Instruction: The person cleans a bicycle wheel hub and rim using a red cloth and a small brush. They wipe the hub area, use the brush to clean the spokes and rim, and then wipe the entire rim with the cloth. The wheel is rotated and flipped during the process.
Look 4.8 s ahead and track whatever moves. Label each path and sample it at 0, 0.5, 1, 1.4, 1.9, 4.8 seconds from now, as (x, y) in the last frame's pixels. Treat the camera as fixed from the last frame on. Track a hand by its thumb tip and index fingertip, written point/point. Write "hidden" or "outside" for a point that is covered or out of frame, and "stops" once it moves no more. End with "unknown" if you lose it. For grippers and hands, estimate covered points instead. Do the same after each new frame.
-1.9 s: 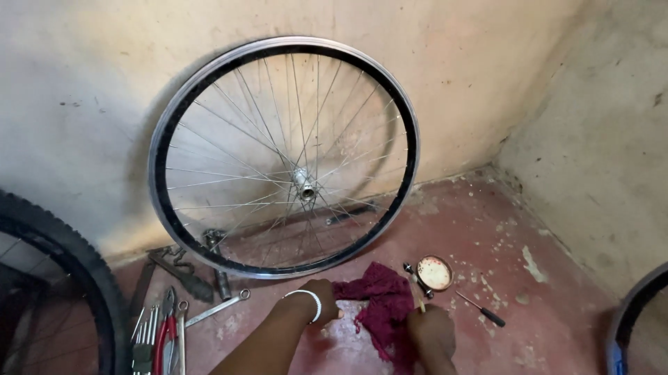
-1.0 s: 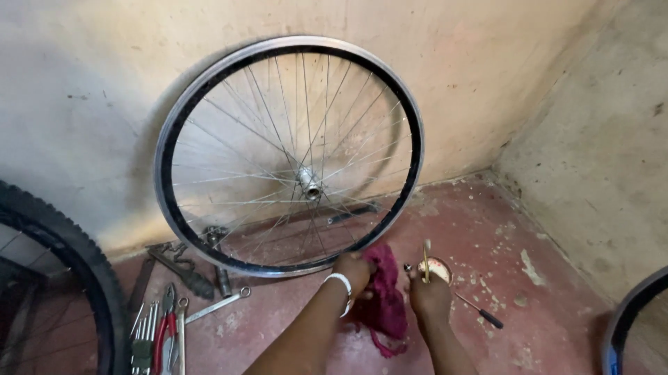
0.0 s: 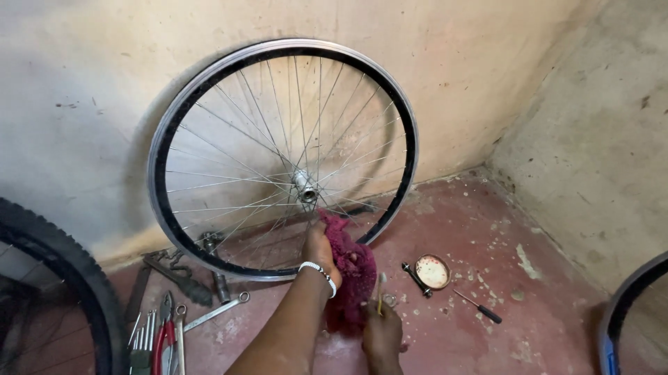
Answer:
red cloth: (352, 271) (346, 319) (295, 302) stops
small yellow brush: (380, 297) (411, 311) (401, 314) (403, 316) (406, 293) (310, 202)
left hand: (321, 223)/(335, 222) (348, 314)/(352, 322) (366, 310)/(355, 289) (359, 302)/(347, 304) (328, 201)/(333, 193) (215, 50)/(218, 29)
right hand: (370, 307)/(366, 306) (412, 327)/(411, 324) (413, 326)/(412, 325) (417, 325)/(416, 326) (416, 297)/(401, 300) (305, 212)/(303, 214)

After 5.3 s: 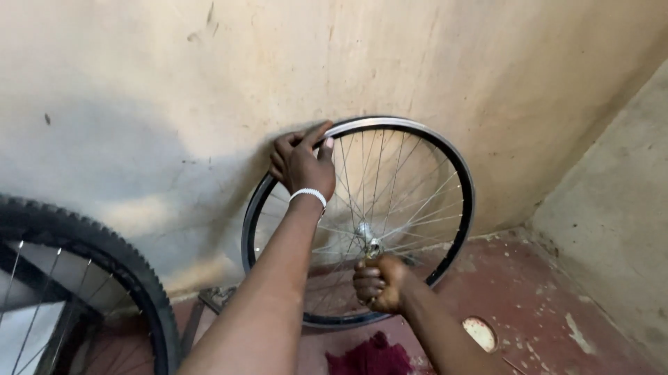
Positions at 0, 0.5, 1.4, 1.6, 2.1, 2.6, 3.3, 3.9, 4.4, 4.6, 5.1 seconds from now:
small yellow brush: (371, 258) (368, 257) (380, 252) (370, 253) (370, 251) (366, 240) (373, 253) (367, 241) (376, 243) (374, 256) (375, 254)
left hand: (330, 133)/(328, 117) (331, 135)/(329, 115) (328, 136)/(328, 115) (329, 137)/(328, 115) (330, 138)/(329, 116) (330, 141)/(328, 115) (334, 147)/(331, 116) (329, 148)/(327, 116) (328, 145)/(325, 113) (328, 146)/(325, 114) (326, 152)/(327, 119)
right hand: (365, 262)/(369, 268) (368, 260)/(362, 263) (386, 259)/(383, 271) (374, 253)/(364, 267) (367, 260)/(370, 273) (362, 250)/(369, 260) (375, 266)/(369, 272) (372, 249)/(371, 262) (376, 237)/(376, 249) (381, 257)/(378, 270) (392, 288)/(400, 299)

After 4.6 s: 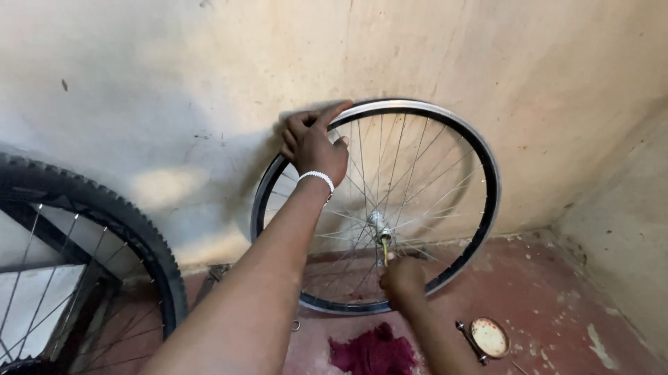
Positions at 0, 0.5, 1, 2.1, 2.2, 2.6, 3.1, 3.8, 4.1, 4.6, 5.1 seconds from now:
bicycle wheel without tire: (376, 209) (378, 207) (375, 208) (376, 211) (375, 209) (375, 205) (377, 208) (379, 207) (376, 214) (381, 204) (399, 195)
small yellow brush: (386, 251) (388, 249) (390, 247) (381, 239) (383, 240) (390, 245) (379, 251) (386, 244) (405, 259) (437, 248) (435, 182)
left hand: (348, 133)/(348, 97) (345, 139)/(349, 103) (341, 140)/(350, 105) (352, 138)/(355, 101) (351, 140)/(354, 101) (341, 147)/(354, 103) (344, 147)/(357, 102) (354, 143)/(359, 102) (371, 122)/(348, 116) (266, 117)/(278, 145) (314, 136)/(302, 150)
right hand: (394, 253)/(389, 265) (401, 285)/(409, 296) (394, 256)/(394, 260) (361, 251)/(369, 261) (376, 242)/(385, 253) (396, 255)/(392, 266) (382, 259)/(373, 269) (390, 241)/(389, 256) (410, 264)/(398, 275) (420, 227)/(409, 236) (408, 191)/(411, 193)

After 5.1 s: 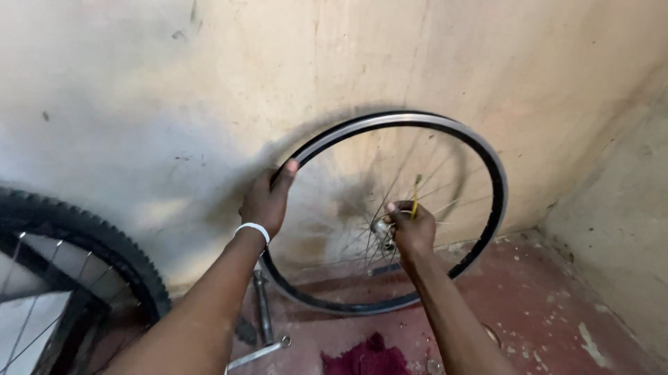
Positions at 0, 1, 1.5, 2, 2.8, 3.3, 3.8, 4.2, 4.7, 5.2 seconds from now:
bicycle wheel without tire: (380, 214) (376, 225) (376, 227) (374, 222) stops
small yellow brush: (415, 199) (391, 268) (399, 261) (400, 252) (408, 241) (392, 245) (394, 247) (393, 265) (384, 269) (373, 270)
left hand: (293, 163)/(285, 175) (305, 160)/(300, 165) (305, 160)/(302, 160) stops
right hand: (390, 209)/(394, 210) (398, 279)/(400, 289) (404, 265)/(407, 265) (409, 259)/(410, 259) (413, 243)/(417, 250) (398, 245)/(405, 251) (404, 251)/(408, 256) (396, 272)/(387, 275) (387, 274)/(367, 285) (381, 265)/(363, 268)

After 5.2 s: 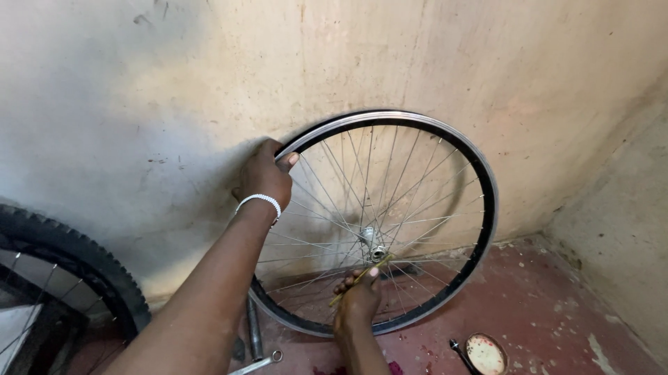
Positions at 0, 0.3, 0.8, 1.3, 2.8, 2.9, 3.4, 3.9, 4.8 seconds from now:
bicycle wheel without tire: (369, 225) (370, 222) (369, 228) (377, 216) (337, 221) (337, 221) (340, 219) stops
small yellow brush: (365, 275) (372, 268) (377, 269) (397, 260) (359, 253) (368, 255) (368, 248) (364, 246) (365, 265)
left hand: (290, 153)/(287, 154) (290, 154)/(285, 154) (289, 157)/(283, 152) (295, 156)/(287, 154) (307, 146)/(284, 160) (307, 146)/(286, 160) (311, 150)/(288, 150) (312, 146)/(287, 146) (318, 149)/(291, 148)
right hand: (374, 270)/(354, 273) (370, 278)/(352, 285) (379, 284)/(381, 274) (397, 270)/(398, 281) (367, 270)/(365, 270) (382, 264)/(386, 279) (369, 263)/(375, 276) (375, 260)/(382, 261) (367, 286)/(385, 290)

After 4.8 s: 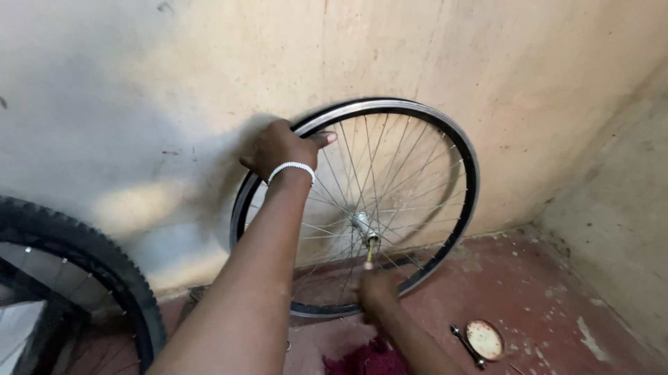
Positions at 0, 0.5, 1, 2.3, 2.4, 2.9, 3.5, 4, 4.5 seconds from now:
red cloth: (365, 360) (365, 360) (365, 360) (365, 360) (365, 360) (349, 343) (367, 302) (340, 297) (347, 287)
small yellow brush: (369, 254) (380, 250) (386, 251) (416, 315) (416, 315) (416, 315) (416, 315) (416, 315) hidden
left hand: (332, 139)/(304, 138) (330, 135)/(301, 134) (334, 136)/(304, 136) (331, 134)/(302, 140) (329, 132)/(302, 142) (333, 129)/(304, 140) (332, 126)/(298, 124) (334, 122)/(302, 132) (333, 129)/(300, 120)
right hand: (370, 275)/(387, 279) (391, 263)/(394, 269) (407, 256)/(404, 273) (404, 372)/(404, 356) (394, 367)/(392, 348) (372, 324)/(369, 321) (376, 236)/(382, 241) (365, 240)/(366, 234) (381, 234)/(384, 231)

